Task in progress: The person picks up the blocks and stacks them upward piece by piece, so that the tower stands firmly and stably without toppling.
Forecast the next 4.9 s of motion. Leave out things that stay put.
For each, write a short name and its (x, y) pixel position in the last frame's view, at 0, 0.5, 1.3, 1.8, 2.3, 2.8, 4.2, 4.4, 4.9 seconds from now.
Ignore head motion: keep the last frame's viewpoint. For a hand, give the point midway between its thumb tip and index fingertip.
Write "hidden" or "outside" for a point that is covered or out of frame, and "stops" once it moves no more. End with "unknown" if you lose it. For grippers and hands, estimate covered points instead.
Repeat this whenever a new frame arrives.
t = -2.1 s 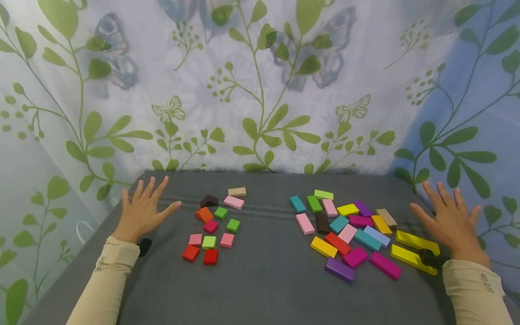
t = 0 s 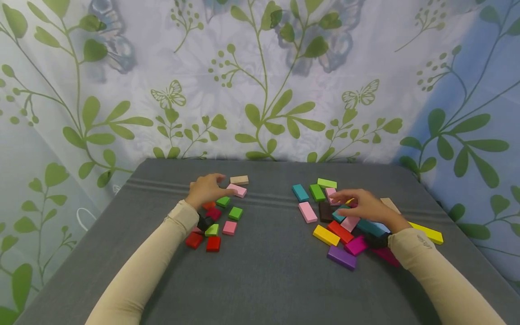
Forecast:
pink block: (237, 190) (237, 190) (242, 192) (255, 203) (261, 216) (261, 219) stops
pink block: (308, 212) (308, 212) (306, 212) (299, 211) (288, 216) (277, 221) stops
left hand: (233, 185) (238, 193) (242, 194) (256, 205) (262, 218) (261, 221) (258, 209) (252, 193) (240, 177)
right hand: (338, 206) (322, 208) (313, 211) (306, 212) (296, 217) (284, 223) (289, 217) (298, 208) (311, 192)

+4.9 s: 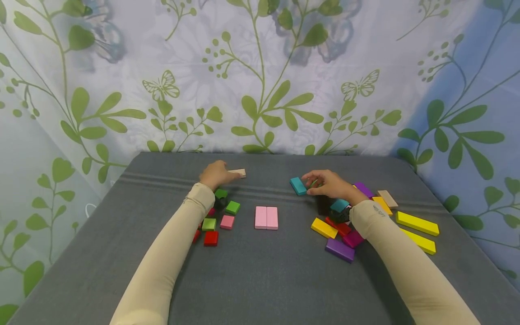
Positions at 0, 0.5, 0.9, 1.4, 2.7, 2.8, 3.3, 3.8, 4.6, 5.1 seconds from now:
tan wooden block: (237, 172) (241, 172) (244, 172) (249, 178) (280, 203) (281, 207) (286, 218) stops
teal block: (298, 186) (298, 185) (299, 185) (298, 186) (300, 200) (300, 204) (299, 217) (295, 218) stops
left hand: (237, 171) (241, 174) (242, 172) (249, 180) (282, 205) (284, 209) (289, 221) (287, 220) (273, 214) (264, 209)
right hand: (309, 187) (308, 185) (306, 185) (305, 186) (308, 201) (307, 205) (305, 219) (301, 221) (324, 218) (329, 229)

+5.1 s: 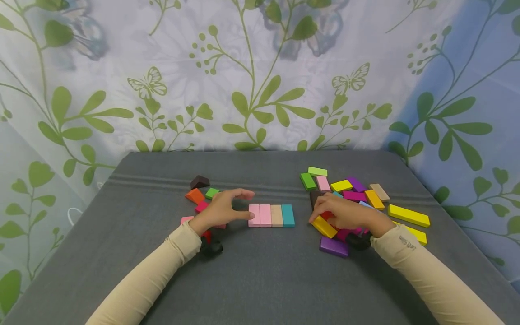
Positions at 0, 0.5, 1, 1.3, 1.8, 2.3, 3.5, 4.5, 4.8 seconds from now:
golden yellow block: (324, 227) (320, 232) (311, 224) (296, 200) (277, 194) (270, 196) (260, 200) stops
green block: (308, 181) (308, 181) (308, 181) (308, 181) (308, 181) (308, 181) (308, 181) (302, 182) (297, 183)
left hand: (257, 207) (254, 216) (254, 217) (254, 217) (253, 216) (252, 217) (251, 215) (254, 211) (254, 210)
right hand: (323, 225) (321, 232) (319, 223) (305, 202) (286, 197) (282, 195) (282, 192) (310, 180) (309, 183)

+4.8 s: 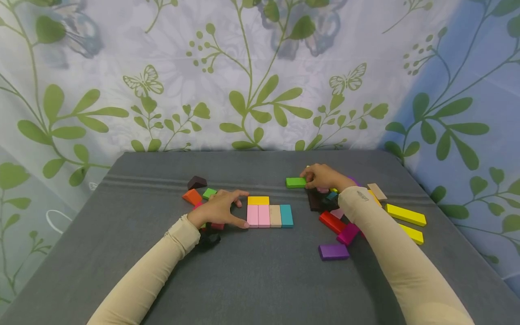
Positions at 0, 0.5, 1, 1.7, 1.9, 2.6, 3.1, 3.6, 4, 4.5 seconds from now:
green block: (296, 182) (287, 190) (281, 198) stops
dark brown block: (314, 200) (314, 200) (314, 200) (314, 200) (314, 200) (314, 200) (309, 199) (306, 199) (294, 219) (280, 238)
right hand: (307, 182) (300, 192) (294, 199) (290, 199) (293, 196) (320, 194) (318, 198) (316, 202) (305, 222) (291, 241)

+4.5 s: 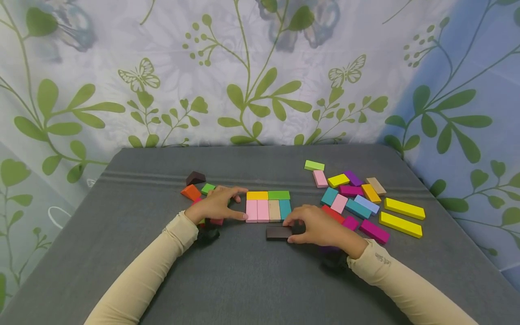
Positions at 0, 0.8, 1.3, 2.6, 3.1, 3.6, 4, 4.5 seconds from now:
dark brown block: (279, 233) (260, 229) stops
purple block: (329, 249) (329, 249) (329, 249) (329, 249) (332, 245) (316, 239) (299, 232) (287, 227)
right hand: (290, 236) (273, 233) (271, 231) (342, 236) (342, 246) (326, 241) (309, 235) (301, 231)

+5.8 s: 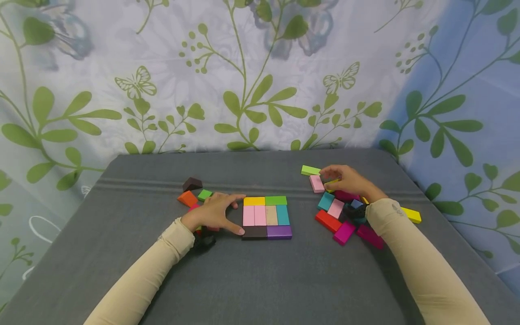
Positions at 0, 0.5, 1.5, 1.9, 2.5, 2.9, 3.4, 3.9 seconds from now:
pink block: (317, 183) (316, 183) (303, 183) (288, 193) (272, 207) (264, 212) (257, 213) (256, 214)
right hand: (326, 181) (322, 183) (308, 184) (293, 194) (277, 208) (268, 213) (261, 215) (269, 202)

